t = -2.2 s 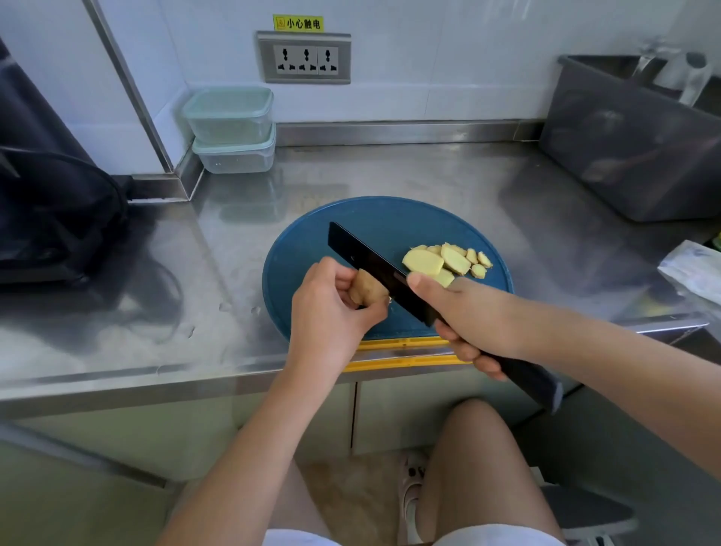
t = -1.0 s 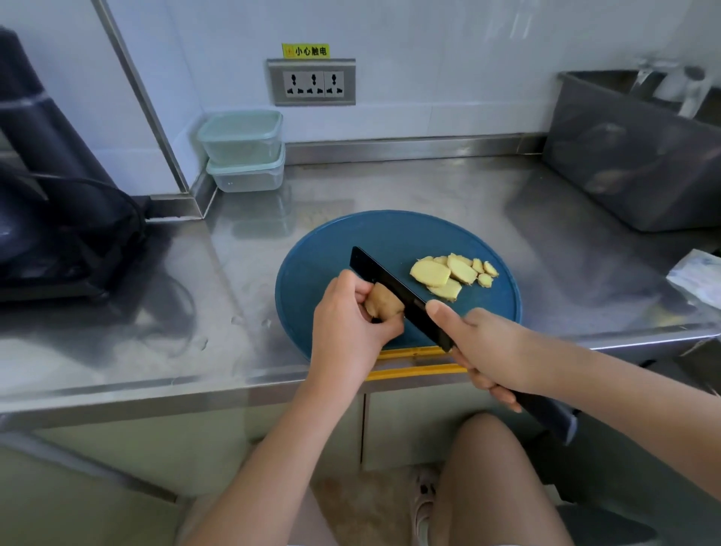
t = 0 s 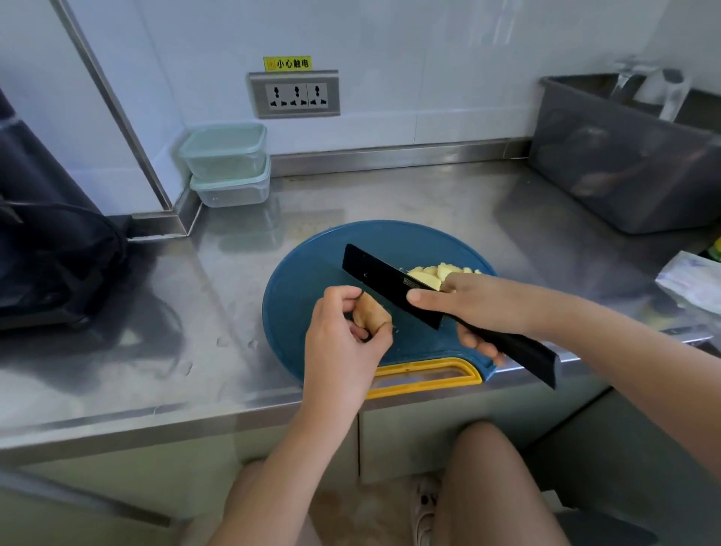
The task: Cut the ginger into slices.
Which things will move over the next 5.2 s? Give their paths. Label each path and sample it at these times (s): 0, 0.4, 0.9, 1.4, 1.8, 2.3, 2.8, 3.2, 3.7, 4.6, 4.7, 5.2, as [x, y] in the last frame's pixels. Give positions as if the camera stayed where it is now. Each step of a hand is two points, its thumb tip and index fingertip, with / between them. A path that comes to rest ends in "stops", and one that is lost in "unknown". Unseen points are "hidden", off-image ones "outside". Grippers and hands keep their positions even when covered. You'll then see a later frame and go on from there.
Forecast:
black kitchen knife: [428, 306] [439, 289] [427, 308] [423, 313] [420, 312] [419, 317] [416, 318] [409, 315] [389, 312] [382, 310] [384, 307] [429, 294]
right hand: [407, 296]/[437, 317] [431, 286]/[422, 289] [432, 289]/[443, 315] [427, 289]/[435, 318] [428, 292]/[433, 317] [423, 301]/[420, 324] [410, 299]/[432, 350] [403, 291]/[427, 339] [382, 291]/[412, 339] [374, 291]/[398, 329] [381, 281]/[402, 322] [414, 299]/[440, 289]

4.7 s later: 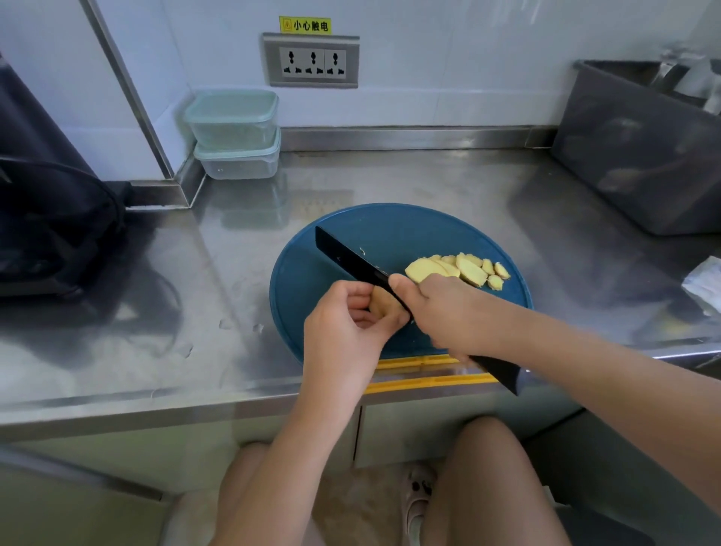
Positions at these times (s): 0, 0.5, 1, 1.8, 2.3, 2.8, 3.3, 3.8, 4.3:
black kitchen knife: [401, 297] [450, 286] [467, 263] [450, 302] [447, 304] [447, 301] [448, 305] [445, 302] [442, 298]
left hand: [409, 310]/[380, 289] [411, 316]/[382, 284] [408, 315]/[388, 284] [412, 314]/[389, 290] [412, 314]/[391, 291] [412, 313]/[391, 287] [413, 313]/[395, 290] [412, 311]/[390, 289] [407, 311]/[388, 297]
right hand: [400, 269]/[420, 315] [435, 291]/[461, 281] [460, 270]/[475, 285] [449, 288]/[458, 315] [444, 290]/[457, 318] [442, 289]/[454, 315] [439, 291]/[457, 320] [440, 290]/[442, 309] [436, 279]/[439, 303]

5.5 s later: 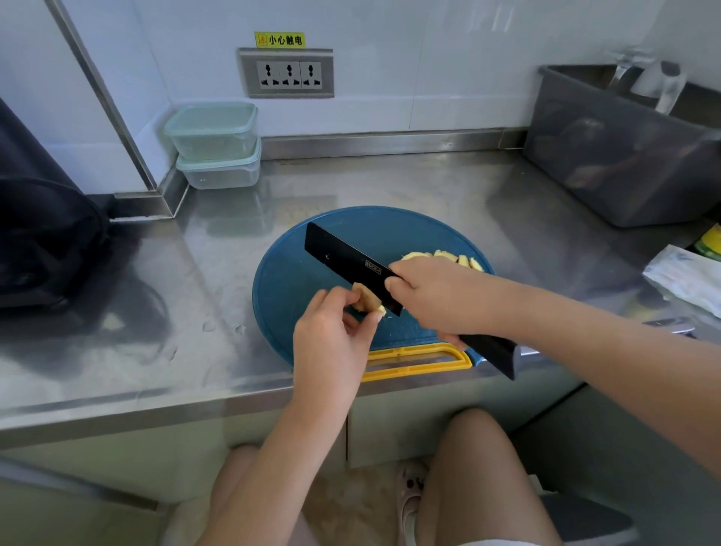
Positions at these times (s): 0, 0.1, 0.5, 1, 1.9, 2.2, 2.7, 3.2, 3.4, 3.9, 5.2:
black kitchen knife: [394, 289] [398, 295] [408, 305] [421, 322] [423, 279] [443, 264] [421, 303] [423, 298] [414, 298] [409, 293] [412, 287]
chunk of ginger root: [368, 299] [368, 300] [367, 300] [365, 298] [373, 299] [375, 297] [383, 291] stops
left hand: [379, 312]/[363, 300] [380, 312]/[363, 299] [379, 314]/[364, 301] [378, 309]/[361, 290] [382, 308]/[366, 285] [386, 307]/[369, 289] [396, 298]/[381, 290] [388, 287]/[375, 288] [383, 289]/[367, 278] [396, 295]/[375, 293] [395, 292]/[371, 296]
right hand: [384, 272]/[399, 296] [389, 277]/[405, 302] [397, 285]/[414, 312] [413, 306]/[423, 323] [418, 280]/[422, 285] [440, 267]/[446, 279] [415, 300]/[415, 315] [413, 298]/[417, 313] [407, 296]/[406, 310] [398, 295]/[406, 309] [412, 279]/[410, 298]

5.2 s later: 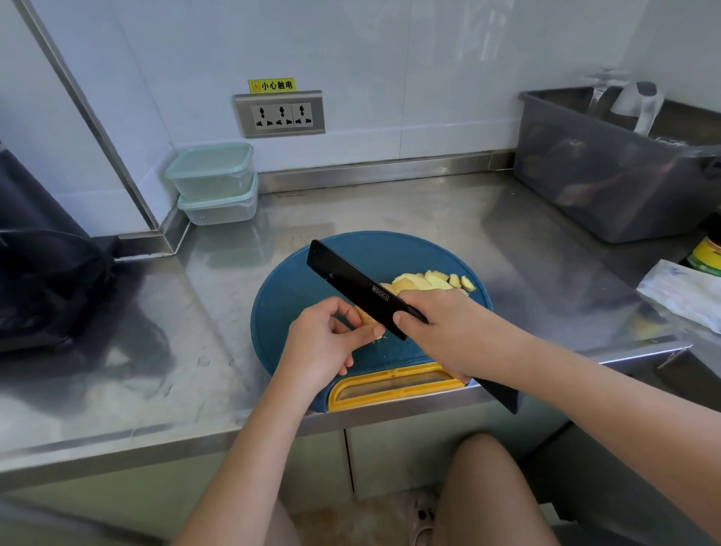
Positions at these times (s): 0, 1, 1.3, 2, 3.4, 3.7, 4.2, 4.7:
black kitchen knife: [397, 315] [394, 316] [392, 314] [390, 311] [406, 335] [397, 328] [396, 329] [385, 324]
right hand: [396, 308]/[396, 327] [391, 314]/[393, 328] [390, 310]/[388, 320] [388, 313]/[391, 325] [401, 333]/[404, 345] [395, 326]/[401, 343] [391, 329]/[395, 342] [383, 320]/[391, 343]

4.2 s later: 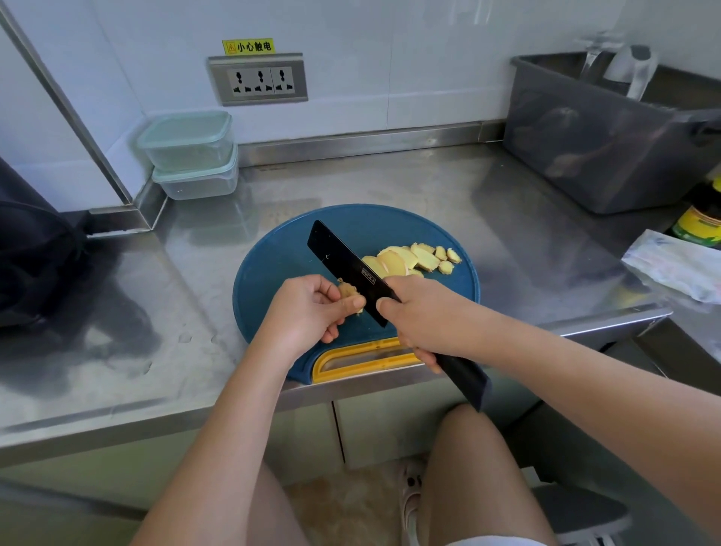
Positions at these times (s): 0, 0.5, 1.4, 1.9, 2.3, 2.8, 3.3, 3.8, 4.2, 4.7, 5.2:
black kitchen knife: [382, 301] [370, 296] [378, 317] [359, 292] [391, 291] [400, 263] [385, 292] [385, 279] [380, 281] [375, 281] [370, 282]
left hand: [364, 293]/[345, 302] [361, 293]/[343, 299] [354, 284]/[344, 304] [352, 282]/[345, 305] [344, 279]/[337, 276] [340, 288]/[338, 282] [353, 276]/[351, 300] [359, 290]/[352, 303] stops
right hand: [376, 301]/[381, 315] [368, 292]/[376, 315] [380, 322]/[382, 339] [356, 307]/[360, 323] [379, 299]/[389, 285] [391, 268]/[403, 282] [377, 288]/[386, 307] [376, 273]/[383, 292] [371, 273]/[376, 290] [369, 279]/[371, 293] [369, 278]/[372, 296]

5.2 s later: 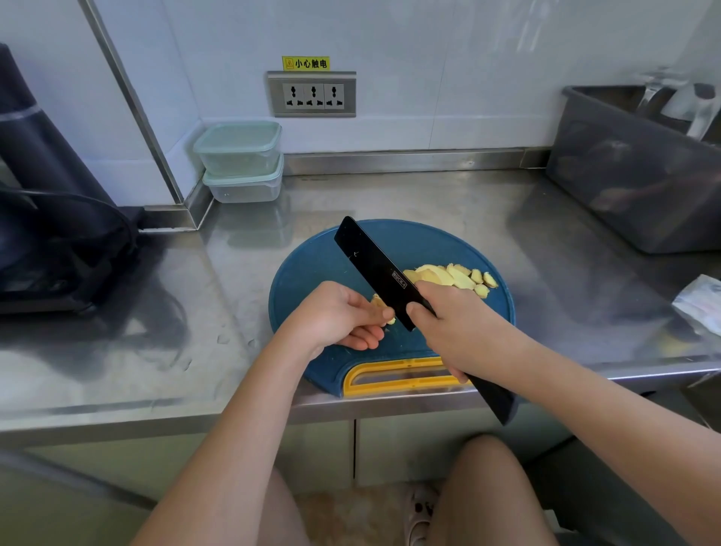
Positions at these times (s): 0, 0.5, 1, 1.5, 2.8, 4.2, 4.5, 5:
black kitchen knife: [411, 304] [412, 307] [409, 304] [410, 313] [409, 316] [448, 303] [455, 304] [457, 306]
chunk of ginger root: [382, 308] [384, 307] [383, 304] [383, 304] [380, 305] [382, 293] [382, 293] [378, 310]
left hand: [395, 311]/[388, 322] [397, 310]/[388, 322] [395, 306]/[386, 318] [394, 307]/[385, 318] [389, 304]/[384, 317] [380, 306]/[372, 289] [368, 289]/[365, 284] [389, 295]/[368, 311]
right hand: [410, 299]/[412, 318] [411, 303]/[407, 314] [406, 301]/[400, 291] [406, 311]/[405, 317] [411, 312]/[410, 324] [448, 306]/[447, 320] [449, 305]/[452, 320] [452, 308]/[453, 322]

